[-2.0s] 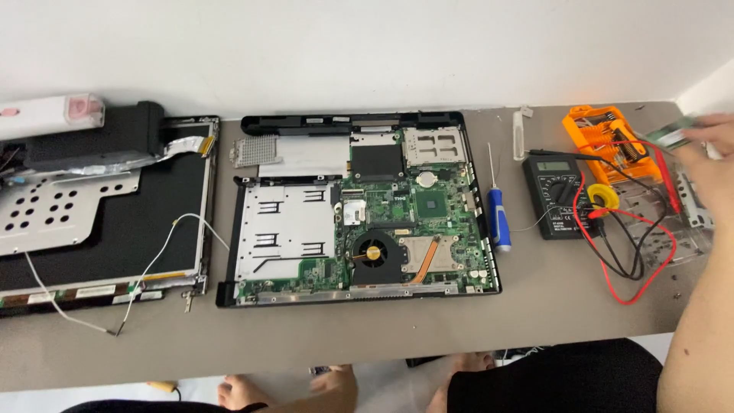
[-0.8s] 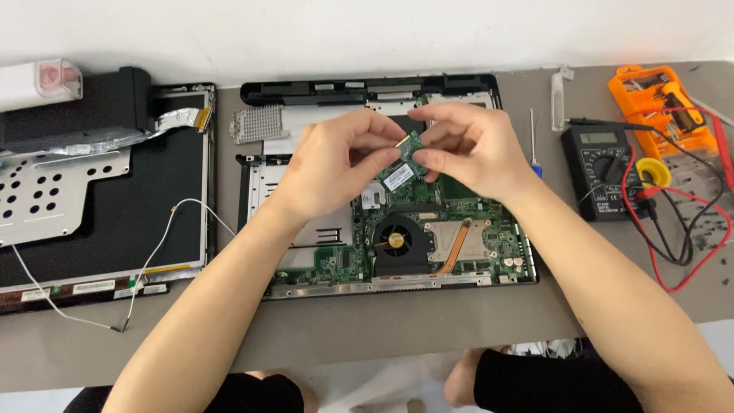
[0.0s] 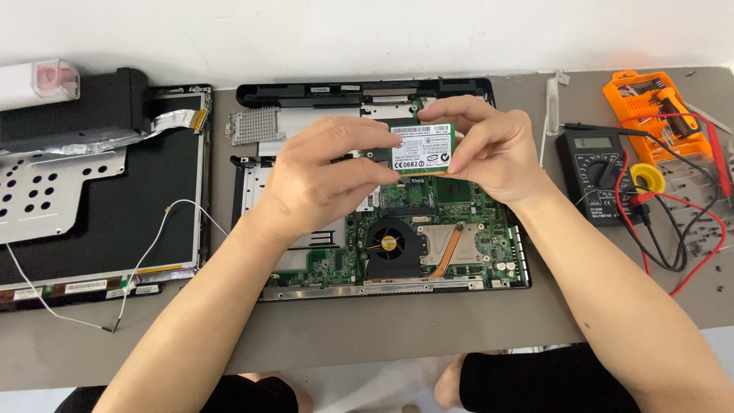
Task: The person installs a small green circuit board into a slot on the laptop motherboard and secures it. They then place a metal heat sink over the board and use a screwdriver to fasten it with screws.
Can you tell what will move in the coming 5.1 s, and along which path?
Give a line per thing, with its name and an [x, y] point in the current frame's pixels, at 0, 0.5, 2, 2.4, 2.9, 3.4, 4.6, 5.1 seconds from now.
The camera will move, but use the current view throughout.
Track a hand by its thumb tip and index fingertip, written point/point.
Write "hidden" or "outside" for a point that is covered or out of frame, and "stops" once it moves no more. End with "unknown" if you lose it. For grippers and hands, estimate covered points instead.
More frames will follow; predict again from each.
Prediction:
small green circuit board: [422, 150] [417, 148] [408, 165] [399, 160] [403, 192] [400, 175] [400, 187] [401, 186]
left hand: [390, 162]/[393, 179] [383, 157]/[387, 173] [415, 184]/[405, 139] [397, 163]/[396, 122] [371, 165]/[407, 177] [385, 173]/[388, 153] [389, 182]/[389, 166] [391, 181]/[389, 165]
right hand: [433, 172]/[452, 168] [446, 160]/[440, 147] [418, 138]/[419, 127] [414, 161]/[406, 137] [412, 173]/[396, 123] [415, 170]/[406, 151] [412, 174]/[415, 170] [411, 171]/[413, 166]

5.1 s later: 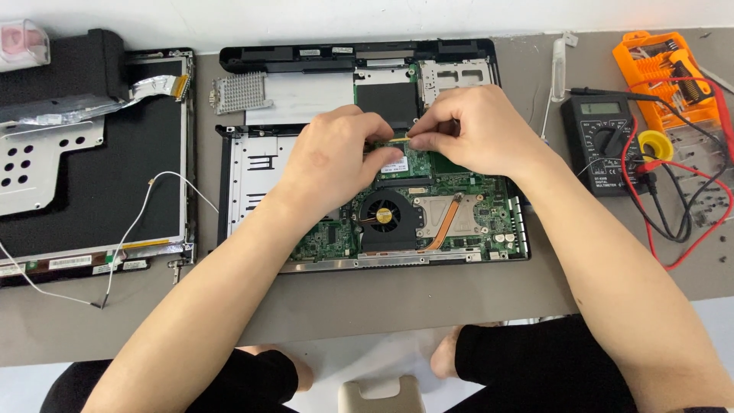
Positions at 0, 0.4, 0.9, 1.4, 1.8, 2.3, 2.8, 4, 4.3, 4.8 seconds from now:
small green circuit board: [400, 157] [401, 152] [399, 147] [399, 154] [399, 155] [401, 153] [400, 156] [405, 98] [400, 136] [405, 147]
left hand: [390, 151]/[388, 134] [386, 140]/[385, 130] [390, 140]/[385, 122] [384, 138]/[388, 136] [384, 139]/[389, 139] [389, 138]/[386, 139] [389, 136]/[385, 140] [395, 116]/[374, 63] [384, 128]/[396, 90] [401, 156]/[407, 117]
right hand: [412, 141]/[414, 135] [411, 132]/[415, 127] [411, 127]/[414, 129] [408, 134]/[414, 135] [408, 136]/[415, 140] [410, 130]/[415, 134] [411, 143]/[412, 141] [435, 72]/[436, 68] [427, 100]/[423, 94] [417, 136]/[414, 117]

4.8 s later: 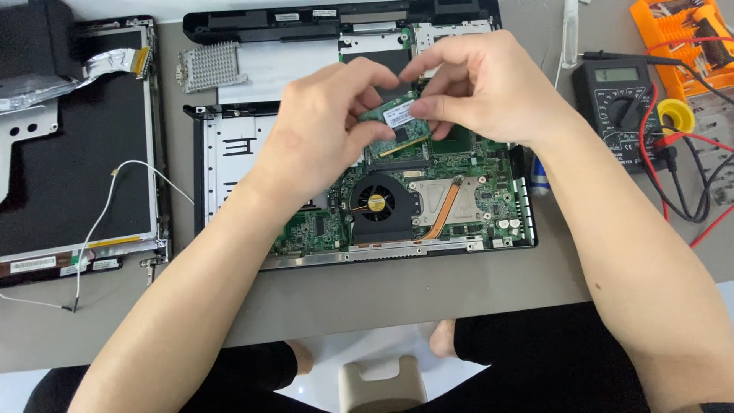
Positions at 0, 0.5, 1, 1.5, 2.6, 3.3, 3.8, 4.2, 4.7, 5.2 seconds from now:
small green circuit board: [396, 126] [395, 133] [396, 138] [396, 140] [391, 142] [404, 146] [403, 146] [409, 146] [405, 142] [397, 143]
left hand: [392, 137]/[396, 92] [392, 133]/[394, 107] [392, 138]/[393, 111] [392, 138]/[395, 116] [366, 185]/[375, 137] [364, 169]/[382, 121] [362, 156]/[389, 129] [408, 182]/[412, 124] [399, 169]/[387, 151] [358, 178]/[351, 151]
right hand: [409, 113]/[405, 92] [406, 128]/[409, 111] [405, 133]/[410, 118] [409, 138]/[408, 123] [406, 142]/[407, 132] [415, 147]/[423, 125] [434, 144]/[424, 138] [463, 137]/[444, 137] [462, 145]/[432, 151] [447, 175]/[429, 159]

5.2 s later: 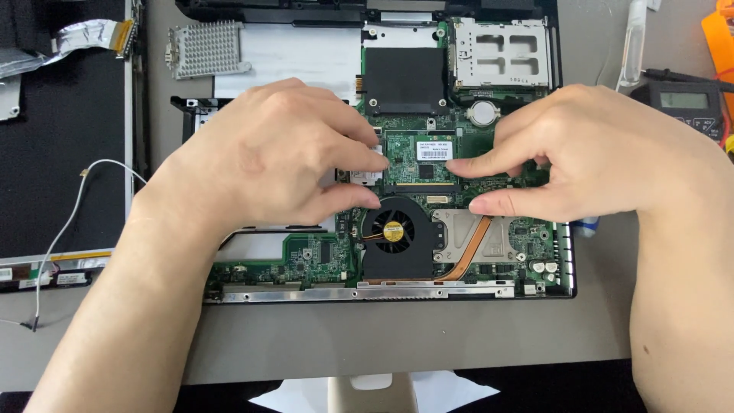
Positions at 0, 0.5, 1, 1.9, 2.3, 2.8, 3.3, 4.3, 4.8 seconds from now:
small green circuit board: [419, 158] [414, 155] [410, 156] [428, 152] [430, 156] [432, 161] stops
left hand: [375, 202]/[370, 171] [379, 205]/[376, 174] [383, 178]/[382, 171] [406, 179]/[380, 180] [414, 179]/[399, 168] [415, 177]/[393, 171] [34, 44]/[7, 40] outside outside
right hand: [476, 205]/[455, 181] [432, 172]/[425, 159] [443, 153]/[420, 159] [425, 196]/[418, 163] [443, 188]/[431, 160] [431, 189]/[441, 174] [446, 170]/[463, 156] [525, 60]/[547, 74] [533, 64]/[550, 81]

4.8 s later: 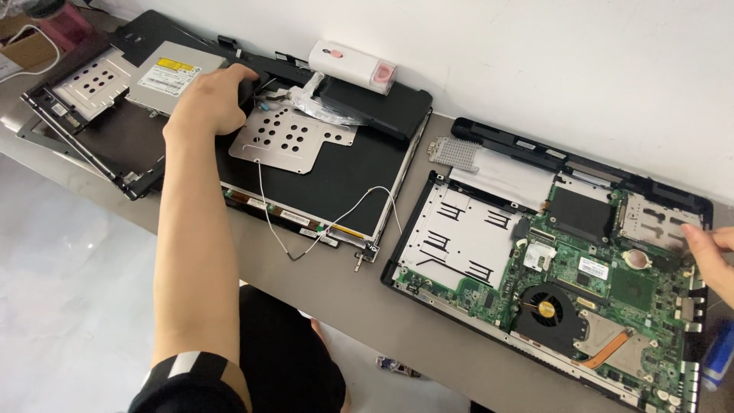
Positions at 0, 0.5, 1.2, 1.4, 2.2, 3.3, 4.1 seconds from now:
perforated metal heat sink: [455, 154] [455, 154] [455, 154] [455, 154] [455, 154] [455, 154] [479, 152]
left hand: [226, 112]/[252, 75] [229, 128]/[246, 84] [248, 89]/[273, 72] [268, 82]/[277, 81] [269, 43]/[277, 50] unknown
right hand: [688, 228]/[703, 248] [677, 232]/[691, 246] [658, 222]/[683, 247] [659, 223]/[679, 242] [659, 219]/[683, 234] outside outside

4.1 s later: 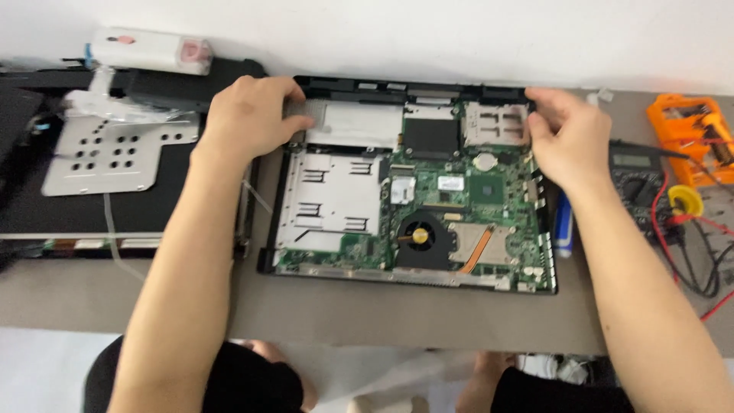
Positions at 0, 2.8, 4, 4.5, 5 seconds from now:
perforated metal heat sink: [310, 117] [362, 219] [345, 177] [349, 165] [329, 208]
left hand: [310, 120]/[297, 98] [351, 215]/[363, 185] [335, 168]/[339, 142] [338, 158]/[341, 131] [320, 170]/[364, 177]
right hand: [535, 117]/[526, 89] [538, 120]/[519, 119] [530, 114]/[514, 121] stops

